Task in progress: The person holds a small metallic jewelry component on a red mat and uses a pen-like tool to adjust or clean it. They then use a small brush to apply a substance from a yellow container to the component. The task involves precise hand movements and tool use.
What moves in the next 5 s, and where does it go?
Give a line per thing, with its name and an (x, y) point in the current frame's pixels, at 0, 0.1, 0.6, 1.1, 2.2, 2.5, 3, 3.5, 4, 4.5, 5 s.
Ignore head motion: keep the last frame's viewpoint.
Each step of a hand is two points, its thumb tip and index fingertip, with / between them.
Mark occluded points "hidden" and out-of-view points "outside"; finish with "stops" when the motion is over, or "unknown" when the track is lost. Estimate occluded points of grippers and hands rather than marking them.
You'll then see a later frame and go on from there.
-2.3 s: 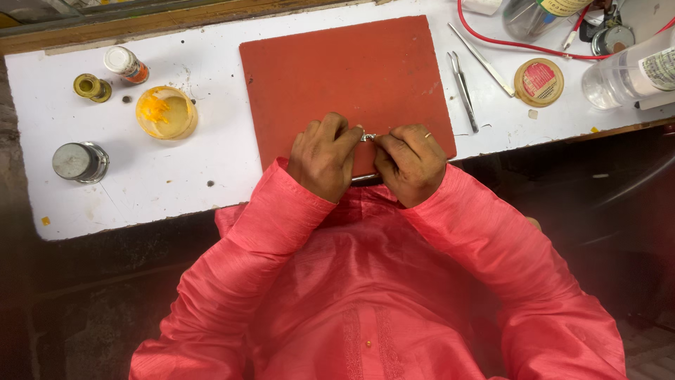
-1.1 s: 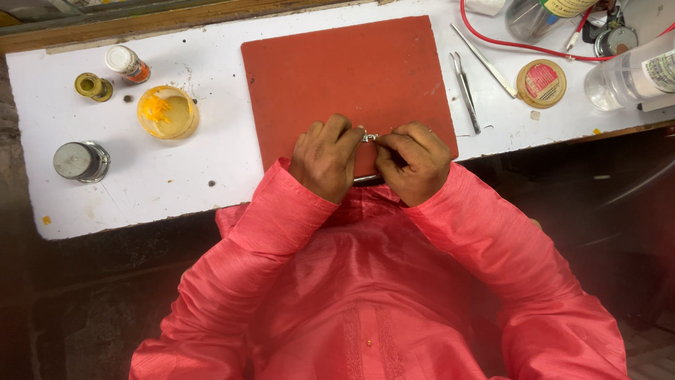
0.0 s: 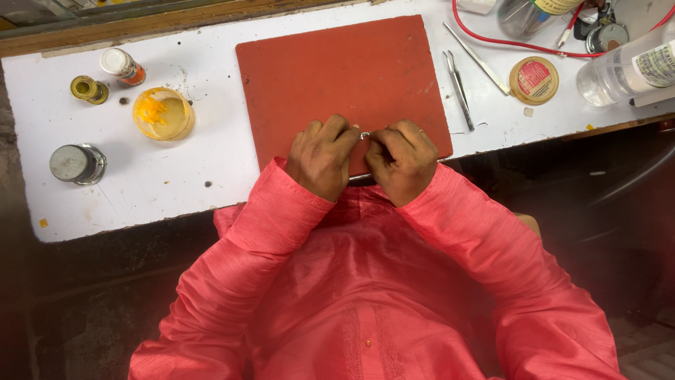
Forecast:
right hand: (377, 140)/(377, 137) (378, 139)/(377, 137) (382, 137)/(380, 132) (384, 137)/(379, 134) (381, 135)/(376, 133) (382, 136)/(376, 133) (381, 138)/(372, 133) (382, 136)/(373, 135) (383, 129)/(379, 125) (388, 125)/(376, 98) (377, 135)/(373, 131)

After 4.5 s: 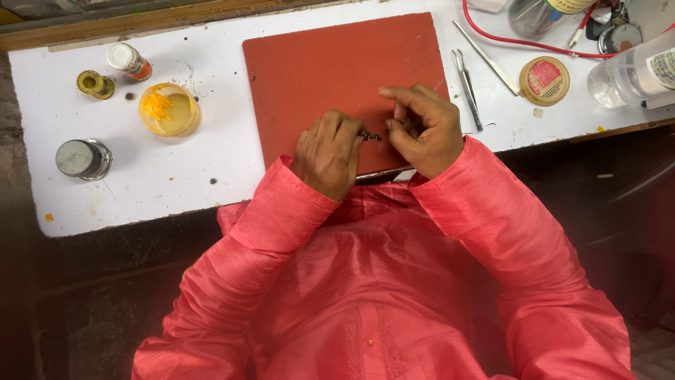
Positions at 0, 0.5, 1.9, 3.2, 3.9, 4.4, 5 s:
right hand: (395, 124)/(382, 96) (383, 134)/(379, 130) (384, 116)/(379, 109) (376, 126)/(377, 109) (378, 123)/(381, 107) (378, 124)/(380, 110) (376, 123)/(375, 110)

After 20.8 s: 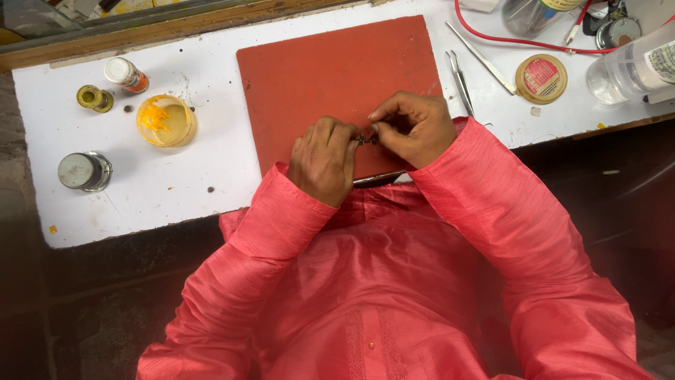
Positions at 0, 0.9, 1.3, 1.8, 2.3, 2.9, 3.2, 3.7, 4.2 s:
right hand: (377, 126)/(374, 121) (375, 125)/(371, 119) (375, 126)/(369, 120) (380, 124)/(377, 120) (377, 125)/(373, 119) (375, 125)/(370, 118) (374, 126)/(372, 120) (382, 134)/(377, 125) (385, 137)/(384, 131)

